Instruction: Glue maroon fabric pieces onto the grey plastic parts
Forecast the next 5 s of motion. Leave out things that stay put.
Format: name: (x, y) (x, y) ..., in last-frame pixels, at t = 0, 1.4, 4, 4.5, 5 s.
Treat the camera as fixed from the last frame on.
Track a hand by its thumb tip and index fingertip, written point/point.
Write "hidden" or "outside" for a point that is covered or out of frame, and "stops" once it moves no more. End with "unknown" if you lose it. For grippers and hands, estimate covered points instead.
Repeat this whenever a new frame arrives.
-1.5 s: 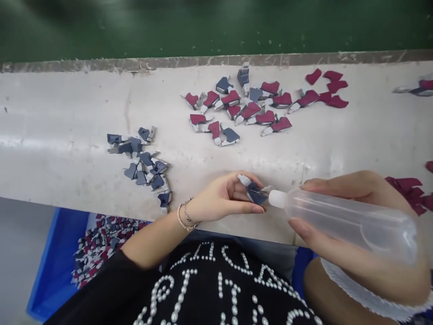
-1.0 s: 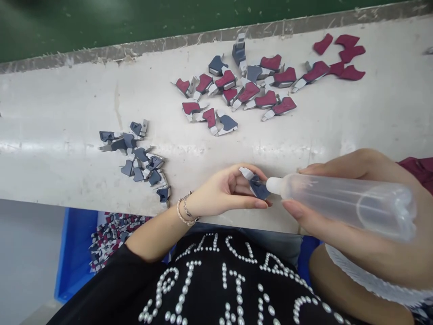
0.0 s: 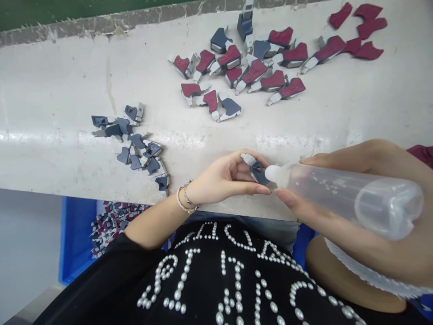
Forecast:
clear plastic glue bottle: (352, 197) hidden hidden (387, 157) (366, 136)
blue-grey plastic part: (258, 171) (257, 174) (253, 179) (253, 181) (252, 187)
left hand: (270, 193)/(266, 169) (269, 195)/(260, 169) (265, 207)/(251, 173) (266, 212)/(249, 176) (261, 229)/(248, 181)

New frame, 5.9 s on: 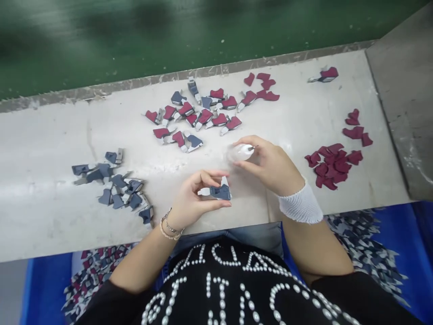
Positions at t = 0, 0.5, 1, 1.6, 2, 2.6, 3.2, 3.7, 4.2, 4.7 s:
maroon fabric piece: hidden hidden (305, 157) (233, 204) (225, 196) (224, 189) (223, 190) (225, 195) (226, 196) (228, 198)
left hand: (230, 207)/(216, 191) (228, 214)/(212, 191) (228, 213)/(212, 192) (228, 199)/(214, 186) (228, 197)/(218, 187) (228, 199)/(223, 185) (229, 202)/(225, 188) (231, 204)/(227, 192) (230, 206)/(227, 193) (232, 212)/(228, 196)
right hand: (233, 160)/(230, 146) (304, 163)/(310, 158) (305, 158)/(303, 155) (235, 208)/(238, 208) (228, 196)/(231, 197) (227, 191)/(233, 192) (226, 189)/(237, 190) (223, 188)/(229, 193) (225, 189)/(229, 192) (230, 195)/(237, 191)

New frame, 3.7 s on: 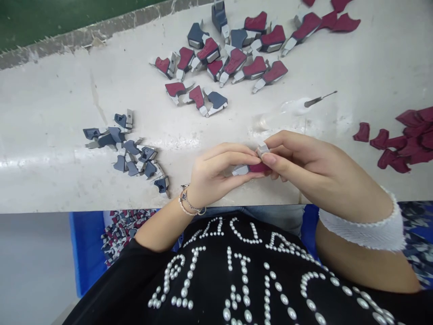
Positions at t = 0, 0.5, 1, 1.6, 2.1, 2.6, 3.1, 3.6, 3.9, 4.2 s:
left hand: (265, 180)/(263, 164) (263, 181)/(263, 165) (266, 189)/(264, 169) (260, 178)/(258, 163) (266, 181)/(250, 173) (268, 181)/(255, 168) (264, 181)/(241, 180) (268, 185)/(242, 180) (264, 179)/(261, 165) (263, 179)/(258, 169)
right hand: (257, 159)/(262, 167) (260, 160)/(263, 164) (267, 167)/(274, 164) (262, 165)/(256, 153) (269, 175)/(244, 159) (271, 171)/(247, 157) (261, 178)/(246, 165) (264, 180)/(241, 164) (269, 178)/(254, 160) (268, 175)/(253, 162)

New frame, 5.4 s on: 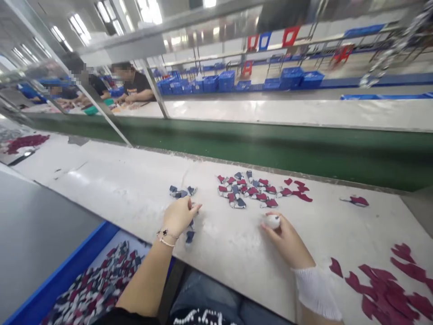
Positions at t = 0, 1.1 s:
clear plastic glue bottle: (272, 221) (285, 258)
left hand: (199, 205)/(192, 210) (240, 235)/(244, 236)
right hand: (262, 224)/(265, 215) (281, 260)/(272, 247)

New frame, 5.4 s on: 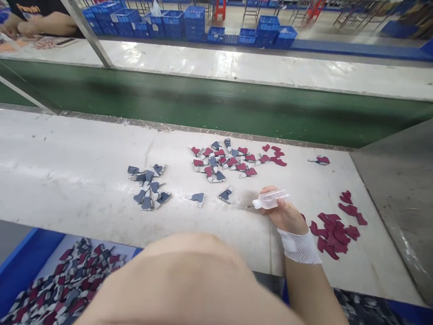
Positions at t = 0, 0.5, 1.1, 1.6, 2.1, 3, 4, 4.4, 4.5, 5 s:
clear plastic glue bottle: (270, 200) (266, 199) (271, 203) (300, 214) (296, 204) (267, 207) (262, 210) (271, 219) (275, 222) (292, 240)
blue-grey plastic part: (225, 195) (225, 195) (225, 195) (239, 198) (227, 202) (235, 211) (231, 214) (234, 214) (235, 214) (238, 215)
right hand: (267, 193)/(257, 190) (264, 193)/(255, 191) (277, 202)/(257, 195) (294, 227)/(281, 206) (296, 214)/(279, 200) (248, 205)/(255, 205) (246, 212)/(252, 215) unknown

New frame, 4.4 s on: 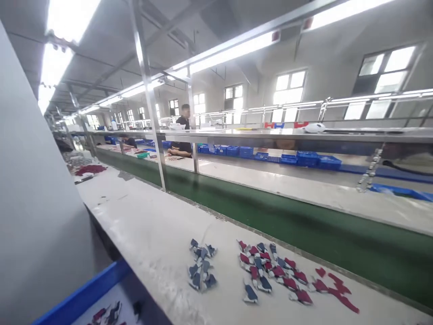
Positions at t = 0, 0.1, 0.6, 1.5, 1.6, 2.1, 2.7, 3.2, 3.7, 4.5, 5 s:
clear plastic glue bottle: outside outside outside (325, 322) (324, 320) (324, 320) (324, 321) outside (325, 321) outside (329, 324)
blue-grey plastic part: outside outside outside (289, 311) (289, 311) (290, 312) (289, 312) (287, 309) (290, 317) (287, 310) (289, 315)

